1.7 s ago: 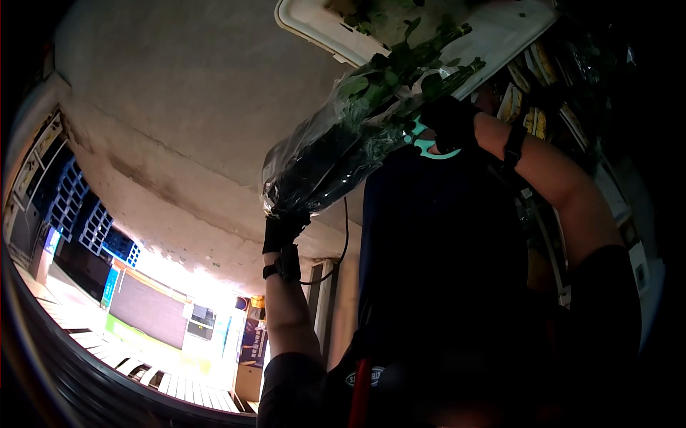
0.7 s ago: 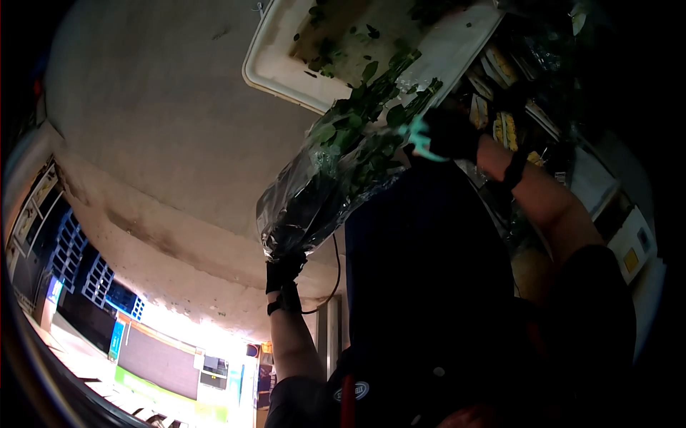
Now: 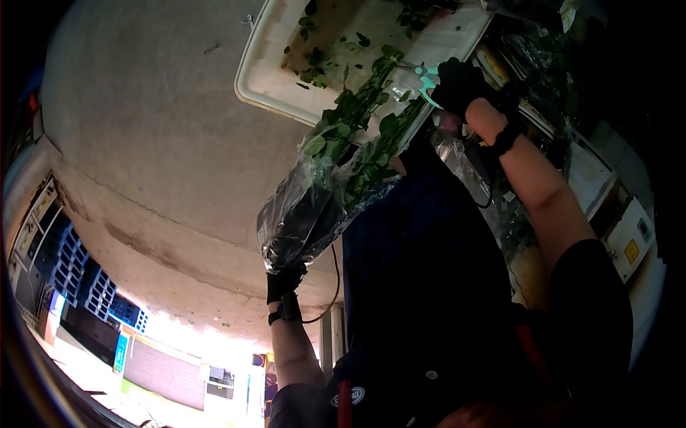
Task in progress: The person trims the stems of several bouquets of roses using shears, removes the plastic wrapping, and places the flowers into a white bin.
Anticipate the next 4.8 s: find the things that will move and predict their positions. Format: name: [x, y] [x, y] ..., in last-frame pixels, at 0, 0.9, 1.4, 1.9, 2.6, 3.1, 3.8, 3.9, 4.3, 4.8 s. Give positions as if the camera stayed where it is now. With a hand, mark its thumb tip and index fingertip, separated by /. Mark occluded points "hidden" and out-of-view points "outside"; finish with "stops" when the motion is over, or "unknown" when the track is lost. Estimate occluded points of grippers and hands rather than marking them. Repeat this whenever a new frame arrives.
teal-handled shears: [426, 81] [448, 113] [444, 116] [509, 171] [516, 262] [500, 267] [524, 248] [524, 238] [574, 201] [589, 27]
wrapped yellow rose bouquet: [316, 203] [316, 201] [314, 202] [297, 215] hidden [646, 259] [549, 129] stops
left hand: [298, 262]/[303, 263] [297, 264]/[300, 261] [302, 266]/[299, 262] [283, 294]/[277, 291] unknown
right hand: [432, 89]/[445, 77] [452, 118]/[464, 111] [447, 125]/[456, 109] [509, 181]/[518, 180] [514, 266]/[511, 270] [501, 268]/[493, 275] [522, 252]/[523, 253] [522, 243]/[526, 242] [576, 205]/[577, 199] [589, 27]/[587, 30]

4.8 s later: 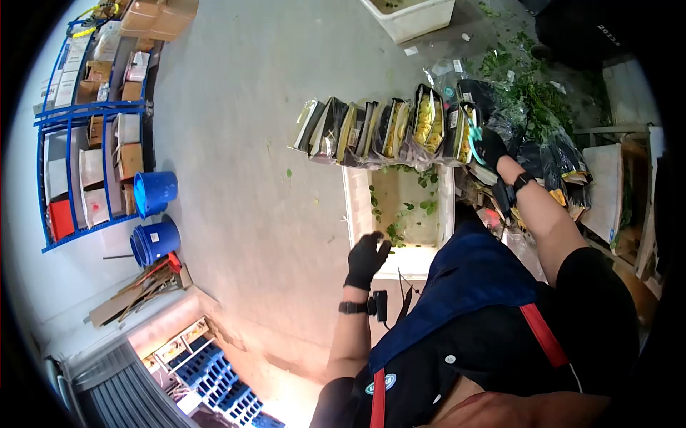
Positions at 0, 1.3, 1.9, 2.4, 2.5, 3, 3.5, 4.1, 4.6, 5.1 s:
teal-handled shears: [474, 137] [440, 114] [442, 113] [462, 140] [469, 150] [447, 201] [432, 276] [417, 322] [416, 362] [417, 313]
wrapped yellow rose bouquet: [443, 128] [433, 124] [436, 125] [447, 153] [455, 164] [440, 190] [440, 230] [428, 271] [416, 300] [426, 296]
left hand: [388, 243]/[380, 238] [376, 145]/[354, 131] [395, 143]/[372, 123] [401, 146]/[381, 128] [401, 146]/[380, 128] [398, 196]/[389, 187] [406, 230]/[415, 228] [413, 271]/[405, 270] [400, 315]/[395, 314] [411, 317]/[407, 313]
right hand: [470, 145]/[477, 138] [438, 118]/[452, 113] [445, 120]/[453, 114] [463, 153]/[468, 136] [470, 164]/[472, 143] [451, 196]/[450, 193] [434, 275]/[436, 278] [418, 316]/[425, 316] [417, 355]/[416, 354] [419, 310]/[414, 314]

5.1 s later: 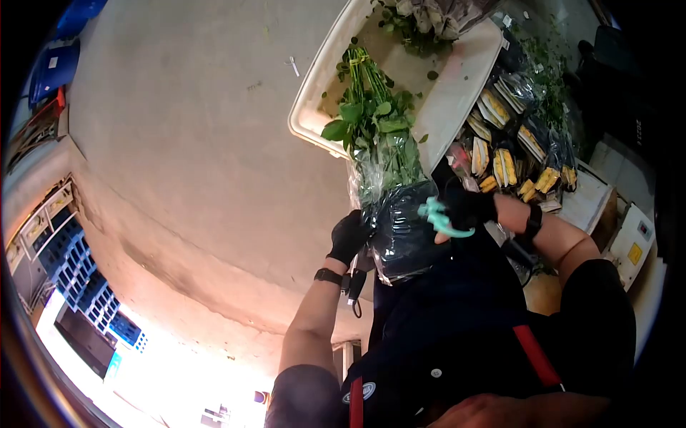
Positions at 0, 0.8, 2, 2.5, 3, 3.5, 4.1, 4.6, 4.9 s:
teal-handled shears: [437, 217] [430, 186] [429, 122] [395, 80] [378, 73] [368, 64] [371, 52] [377, 159] [375, 166]
wrapped yellow rose bouquet: [394, 203] [403, 198] [398, 194] [396, 193] [393, 190] [390, 189] [386, 192] [373, 208] [373, 211]
left hand: [375, 228]/[365, 219] [400, 224]/[371, 214] [395, 224]/[366, 216] [394, 223]/[367, 218] [396, 220]/[365, 216] [393, 220]/[366, 217] stops
right hand: [444, 213]/[430, 218] [431, 169]/[422, 168] [428, 104]/[421, 112] [384, 64]/[385, 77] [364, 61]/[366, 68] [358, 57]/[355, 65] [366, 54]/[365, 58] [390, 156]/[378, 142] [385, 165]/[375, 152]

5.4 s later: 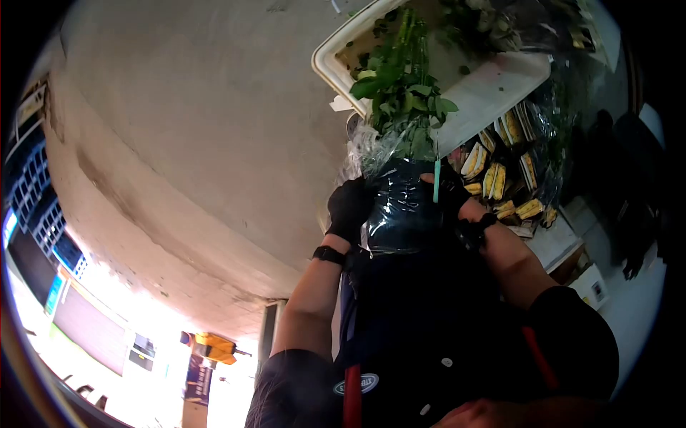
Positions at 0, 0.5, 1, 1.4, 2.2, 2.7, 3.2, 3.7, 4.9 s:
teal-handled shears: [436, 180] [503, 223] [568, 247] [559, 181] [551, 182] [543, 176] [539, 182] [533, 175] [409, 120]
wrapped yellow rose bouquet: [399, 177] [471, 204] [573, 225] [574, 158] [574, 158] [574, 158] [574, 158] [574, 158] hidden
wrapped yellow rose bouquet: hidden hidden [570, 42] [570, 42] [577, 43] [579, 54] [542, 62] [421, 125] [323, 191]
left hand: [376, 190]/[367, 189] [421, 231]/[411, 224] [590, 214]/[581, 202] [581, 177]/[579, 164] [579, 40]/[587, 17] [589, 66]/[589, 57] [555, 84]/[546, 77] [406, 201]/[410, 183] [300, 240]/[291, 224]
right hand: [423, 178]/[424, 172] [497, 217]/[498, 201] [570, 241]/[568, 236] [558, 183]/[564, 180] [550, 183]/[554, 178] [543, 178]/[546, 172] [539, 184]/[542, 178] [530, 185]/[531, 170] [423, 126]/[414, 108]

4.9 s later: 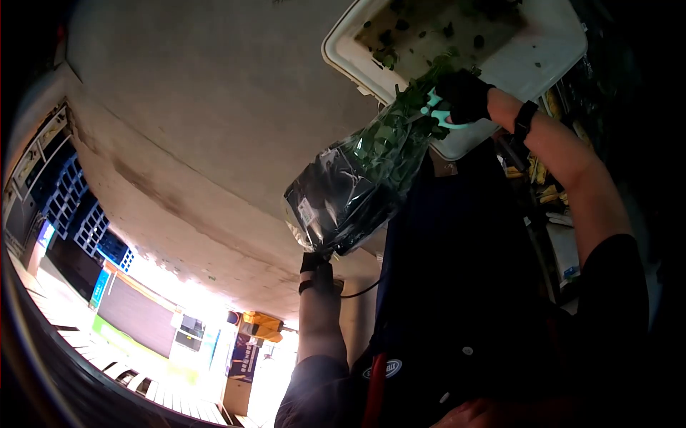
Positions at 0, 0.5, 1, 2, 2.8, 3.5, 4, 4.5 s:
teal-handled shears: [435, 109] [412, 156] [481, 129] [450, 167] [429, 187] [469, 104] [479, 68] [507, 94]
left hand: [327, 240]/[318, 225] [319, 231]/[312, 218] [315, 230]/[308, 217] [313, 230]/[307, 219] [313, 229]/[308, 220] [317, 232]/[314, 223] [318, 233]/[316, 226] [319, 214]/[318, 207]
right hand: [450, 116]/[440, 96] [423, 165]/[412, 142] [495, 134]/[488, 112] [457, 180]/[444, 165] [442, 189]/[428, 166] [470, 115]/[478, 109] [485, 75]/[496, 70] [511, 103]/[522, 94]

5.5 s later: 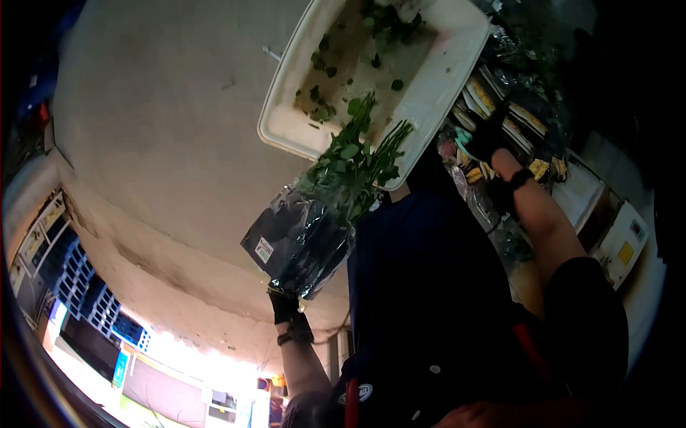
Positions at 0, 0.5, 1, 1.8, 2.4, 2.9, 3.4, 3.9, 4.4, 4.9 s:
teal-handled shears: [463, 140] [507, 235] [525, 226] outside outside [481, 20] [519, 126] [390, 306] [419, 187] [412, 166]
wrapped yellow rose bouquet: [309, 227] [282, 122] [512, 55] [510, 70] [510, 70] [510, 70] [510, 70] hidden hidden hidden
wrapped yellow rose bouquet: hidden outside outside outside outside [419, 6] [425, 101] [344, 260] [361, 252] [359, 247]
left hand: [284, 277]/[284, 271] [456, 331]/[439, 316] [607, 101]/[601, 100] outside outside outside [418, 125]/[410, 123] [330, 304]/[328, 291] [349, 297]/[345, 288] [335, 290]/[338, 280]
right hand: [461, 139]/[470, 128] [507, 239]/[511, 242] [522, 218]/[523, 231] outside outside [477, 18]/[479, 20] [514, 147]/[512, 113] [394, 315]/[389, 306] [427, 192]/[423, 179] [420, 171]/[414, 153]

